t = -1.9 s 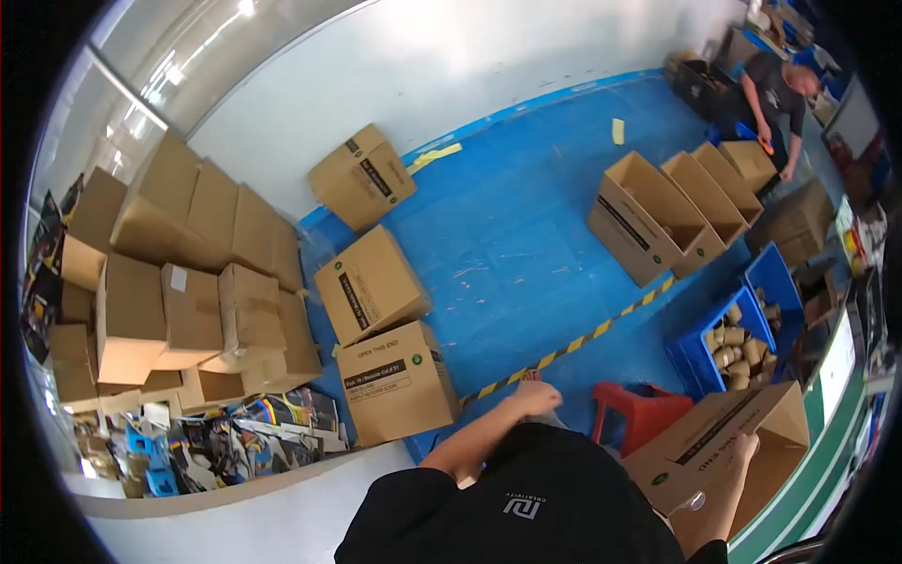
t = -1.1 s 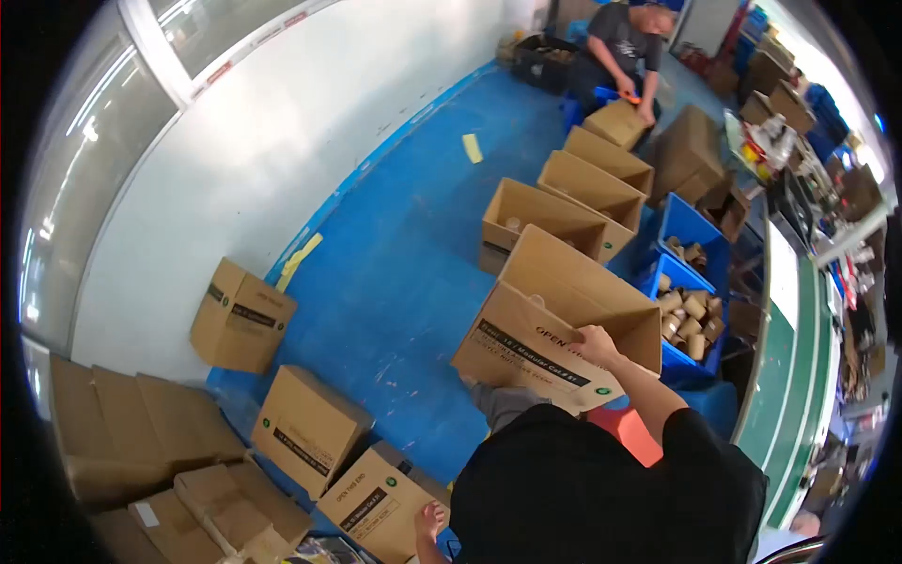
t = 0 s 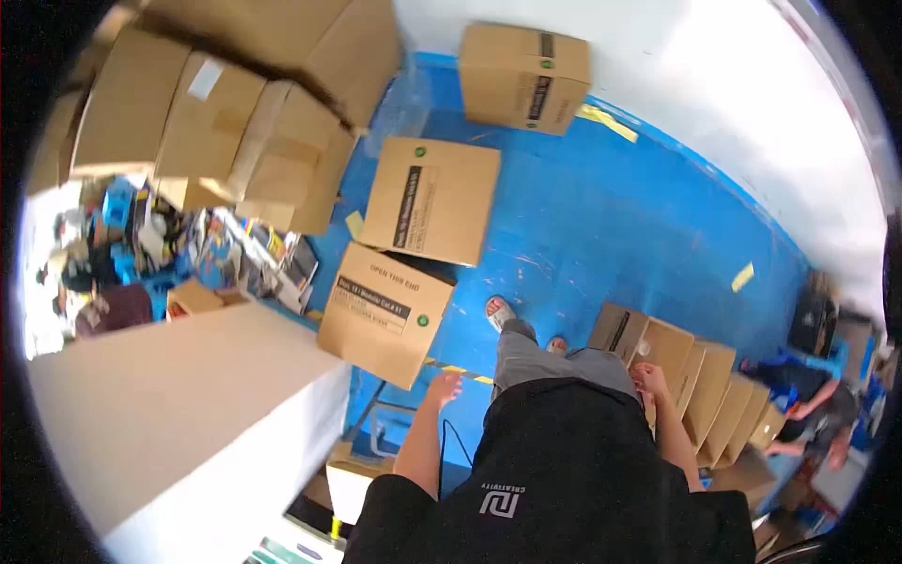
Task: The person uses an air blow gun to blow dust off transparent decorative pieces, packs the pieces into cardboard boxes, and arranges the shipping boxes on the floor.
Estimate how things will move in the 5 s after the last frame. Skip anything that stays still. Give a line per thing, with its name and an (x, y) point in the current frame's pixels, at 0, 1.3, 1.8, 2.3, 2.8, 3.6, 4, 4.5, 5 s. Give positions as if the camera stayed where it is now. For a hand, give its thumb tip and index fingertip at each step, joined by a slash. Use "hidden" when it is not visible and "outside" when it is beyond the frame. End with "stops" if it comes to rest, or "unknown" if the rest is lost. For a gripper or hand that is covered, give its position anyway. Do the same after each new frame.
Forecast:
open cardboard box with pieces inside: (637, 355) (624, 388) stops
empty printed cardboard box: (383, 313) (383, 313) (383, 313) (392, 310) (396, 299) (367, 308) (372, 408) outside outside
empty printed cardboard box: (430, 200) (430, 200) (430, 200) (441, 205) (454, 202) (469, 185) (469, 203) (448, 236) (436, 278)
left hand: (458, 373)/(462, 374) (456, 347)/(459, 349) (461, 280)/(456, 273) (463, 290)/(461, 288) (451, 291)/(451, 290) (409, 361)/(401, 351) (474, 455)/(458, 446) outside outside
right hand: (636, 365)/(631, 366) (419, 204)/(423, 203) (380, 235)/(371, 234) (377, 248)/(378, 245) (386, 223)/(373, 213) (444, 202)/(442, 189) (462, 227)/(461, 224) (450, 256)/(443, 251) (442, 304)/(434, 296)

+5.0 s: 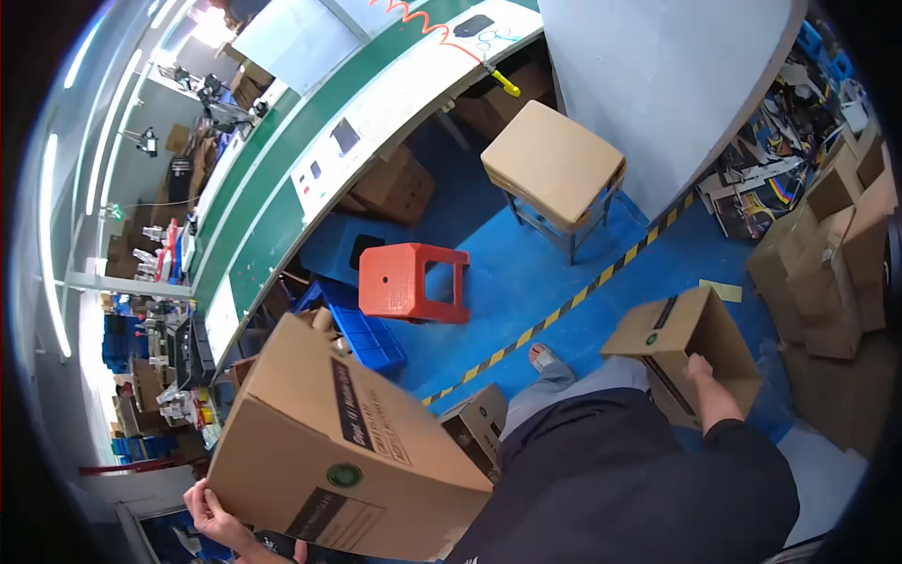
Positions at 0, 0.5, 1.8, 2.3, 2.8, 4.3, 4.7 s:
empty printed cardboard box: (345, 444) (280, 320) (271, 199) hidden hidden hidden hidden
empty printed cardboard box: (684, 352) (624, 294) (533, 137) hidden hidden hidden hidden
yellow air blow gun with orange coiled hose: (505, 83) (505, 83) (505, 83) (505, 83) (505, 85) (489, 47) (421, 4)
left hand: (208, 489)/(207, 483) (186, 348)/(185, 339) (209, 253)/(213, 257) unknown
right hand: (686, 369)/(692, 362) (631, 340)/(629, 333) (447, 136)/(455, 140) unknown

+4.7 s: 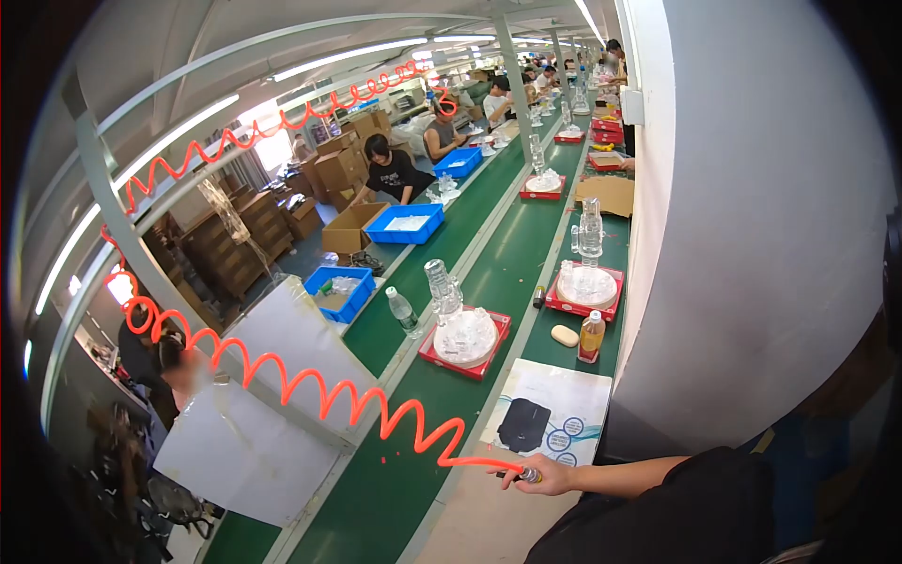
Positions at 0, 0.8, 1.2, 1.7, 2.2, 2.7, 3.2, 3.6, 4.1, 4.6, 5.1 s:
yellow air blow gun with orange coiled hose: (527, 477) (533, 453) (528, 465) (505, 523) (493, 515) (456, 521) (482, 500) (475, 503) (480, 500) (456, 523) (451, 524)
left hand: (476, 548)/(456, 550) outside outside outside outside outside outside outside outside outside (496, 555)/(502, 548)
right hand: (519, 487)/(508, 484) (520, 444)/(514, 448) (516, 442)/(511, 446) (491, 473)/(489, 490) (465, 438)/(465, 476) (422, 450)/(418, 492) (460, 426)/(450, 452) (460, 430)/(443, 458) (464, 429)/(442, 452) (420, 486)/(432, 503) (413, 481)/(419, 510)

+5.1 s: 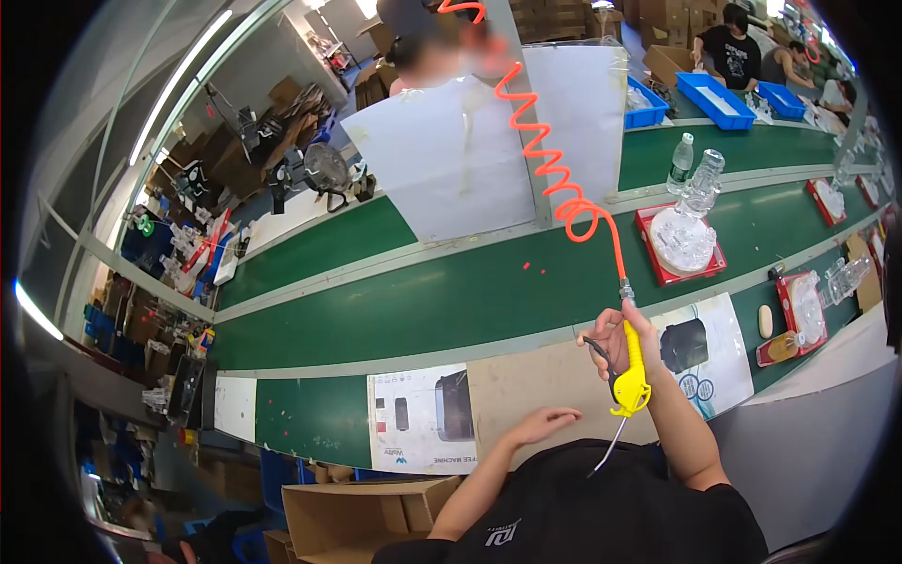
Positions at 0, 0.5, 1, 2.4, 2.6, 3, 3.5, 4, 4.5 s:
yellow air blow gun with orange coiled hose: (631, 372) (620, 383) (621, 387) (609, 411) (588, 422) (616, 400) (617, 419) (601, 412) (615, 391)
left hand: (571, 420)/(577, 418) (586, 442)/(605, 442) (584, 440)/(602, 443) (573, 435)/(581, 441) (556, 452)/(561, 450) (555, 461)/(559, 457) (561, 460)/(564, 456) (560, 459)/(564, 456) (585, 425)/(581, 386)
right hand: (625, 302)/(601, 330) (615, 319)/(600, 338) (610, 329)/(599, 343) (597, 370)/(587, 380) (570, 388)/(564, 399) (598, 364)/(588, 374) (603, 392)/(593, 394) (581, 385)/(581, 399) (600, 364)/(590, 372)

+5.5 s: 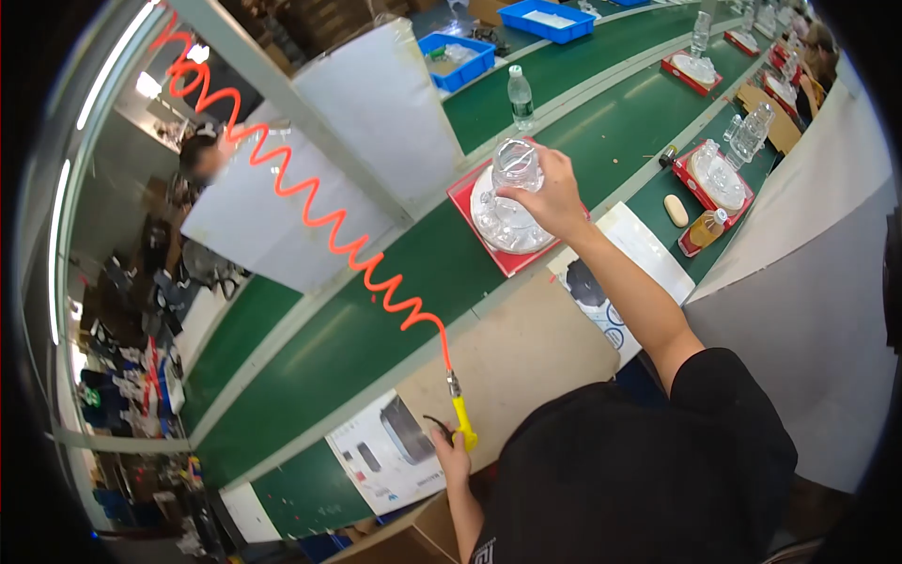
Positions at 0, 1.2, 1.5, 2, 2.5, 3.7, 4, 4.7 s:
yellow air blow gun with orange coiled hose: (462, 422) (460, 411) (457, 414) (457, 414) (457, 415) (431, 422) (452, 435) (527, 321)
clear nutcracker decoration on red base: (513, 202) (505, 358) (505, 358) (505, 358) (505, 358) (505, 358) (505, 358) (503, 366)
left hand: (459, 434)/(446, 425) (456, 421)/(446, 408) (453, 422)/(447, 411) (452, 421)/(448, 411) (452, 420)/(449, 410) (423, 423)/(420, 412) (449, 445)/(445, 414) (477, 353)/(470, 327)
right hand: (498, 195)/(518, 148) (585, 375)/(590, 367) (588, 370)/(591, 367) (619, 345)/(617, 346) (683, 386)/(688, 383) (597, 352)/(599, 345) (532, 447)/(496, 379) (524, 323)/(528, 294)

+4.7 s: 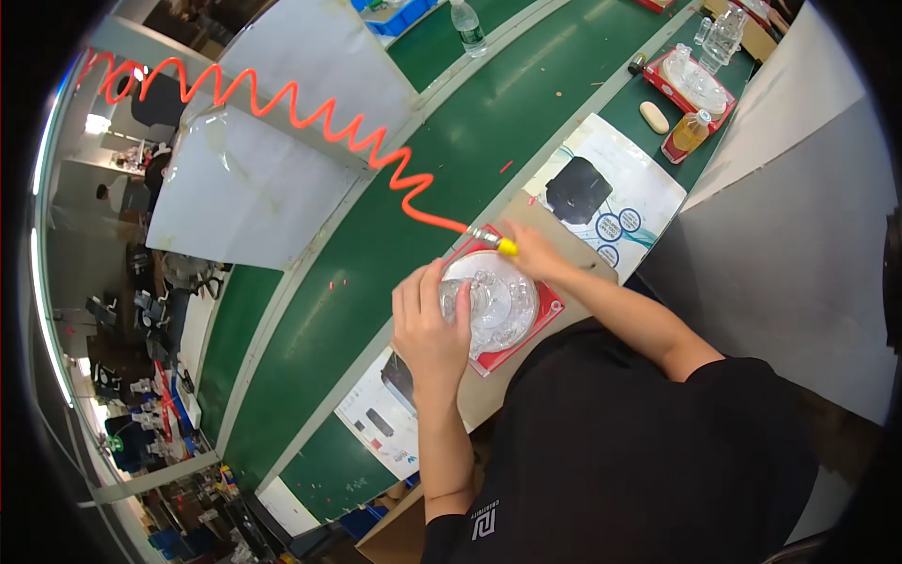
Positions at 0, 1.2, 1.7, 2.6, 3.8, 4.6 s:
yellow air blow gun with orange coiled hose: (510, 250) (499, 156) (456, 139) (544, 272) (534, 274) (573, 243)
clear nutcracker decoration on red base: (482, 302) (466, 281) (488, 267) (470, 250) stops
left hand: (450, 291)/(434, 263) (445, 256)/(413, 247) (454, 229)/(411, 211) (469, 318)/(453, 309) (470, 318)/(457, 312) (470, 323)/(458, 317)
right hand: (507, 252)/(506, 220) (468, 170)/(472, 138) (354, 171)/(340, 112) (523, 260)/(518, 258) (509, 274)/(515, 277) (553, 228)/(559, 247)

